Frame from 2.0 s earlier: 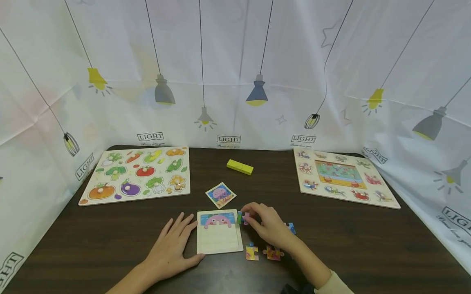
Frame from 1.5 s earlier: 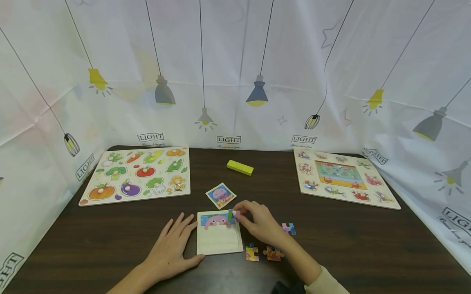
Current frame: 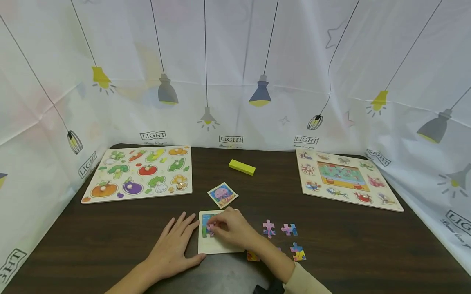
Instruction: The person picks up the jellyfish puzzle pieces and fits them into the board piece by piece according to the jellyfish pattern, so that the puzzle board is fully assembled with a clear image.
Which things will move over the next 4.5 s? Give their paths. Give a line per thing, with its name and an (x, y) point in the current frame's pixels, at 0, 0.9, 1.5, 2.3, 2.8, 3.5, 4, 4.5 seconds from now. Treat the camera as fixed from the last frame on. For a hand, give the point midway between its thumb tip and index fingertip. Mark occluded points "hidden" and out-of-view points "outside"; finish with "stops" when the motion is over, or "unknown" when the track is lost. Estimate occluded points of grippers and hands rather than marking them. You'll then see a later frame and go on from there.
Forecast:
right hand: (218, 224) (218, 224) (218, 222) (220, 223) (232, 221) (254, 216) (267, 216) (273, 221)

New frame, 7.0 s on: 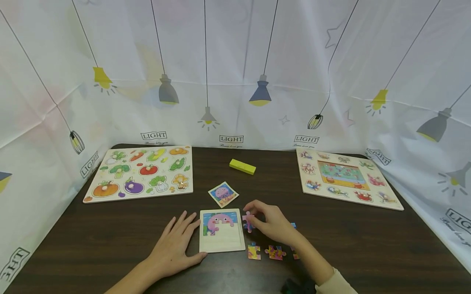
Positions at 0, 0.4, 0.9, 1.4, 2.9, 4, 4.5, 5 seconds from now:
pink jigsaw piece: (249, 221) (234, 222) (222, 225) (221, 227) stops
right hand: (253, 212) (239, 214) (228, 218) (227, 219) (227, 220) (272, 216) (288, 222) (293, 226)

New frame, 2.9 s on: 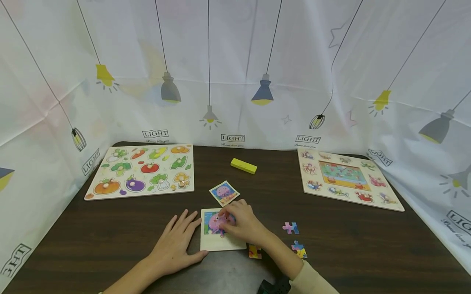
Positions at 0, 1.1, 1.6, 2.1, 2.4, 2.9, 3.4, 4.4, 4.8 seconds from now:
pink and blue jigsaw piece: (291, 228) (291, 228) (291, 228) (293, 228) (294, 227) (293, 227) (287, 226) (254, 227) (241, 225)
right hand: (228, 220) (273, 216) (289, 222) (294, 226) (294, 226) (295, 218) (289, 215) (256, 220) (246, 217)

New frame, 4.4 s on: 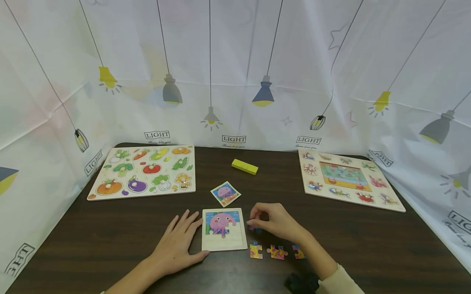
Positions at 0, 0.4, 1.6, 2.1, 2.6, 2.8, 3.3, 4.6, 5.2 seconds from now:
pink and blue jigsaw piece: (255, 226) (242, 225) (233, 226) stops
right hand: (257, 220) (247, 217) (237, 219) (237, 221) (237, 222) (237, 222) (237, 221) (244, 228) (257, 238)

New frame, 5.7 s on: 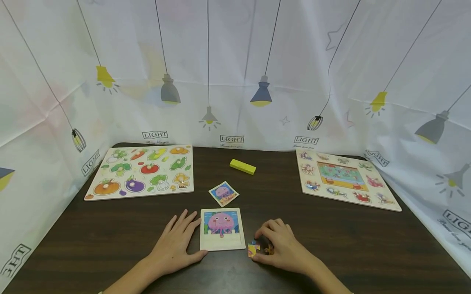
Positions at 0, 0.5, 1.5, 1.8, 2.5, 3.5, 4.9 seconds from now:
yellow and orange corner jigsaw piece with a blue tab: (254, 250) (253, 250) (254, 248) (253, 248) (246, 242) (223, 234) (212, 239)
right hand: (261, 245) (259, 247) (260, 242) (260, 237) (254, 232) (232, 224) (220, 230)

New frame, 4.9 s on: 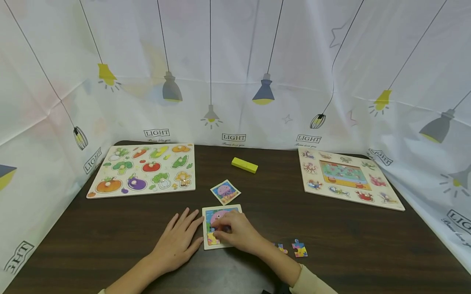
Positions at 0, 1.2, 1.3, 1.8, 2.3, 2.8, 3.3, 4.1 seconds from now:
right hand: (221, 228) (223, 230) (226, 228) (228, 227) (228, 227) (230, 219) (230, 221) (235, 222)

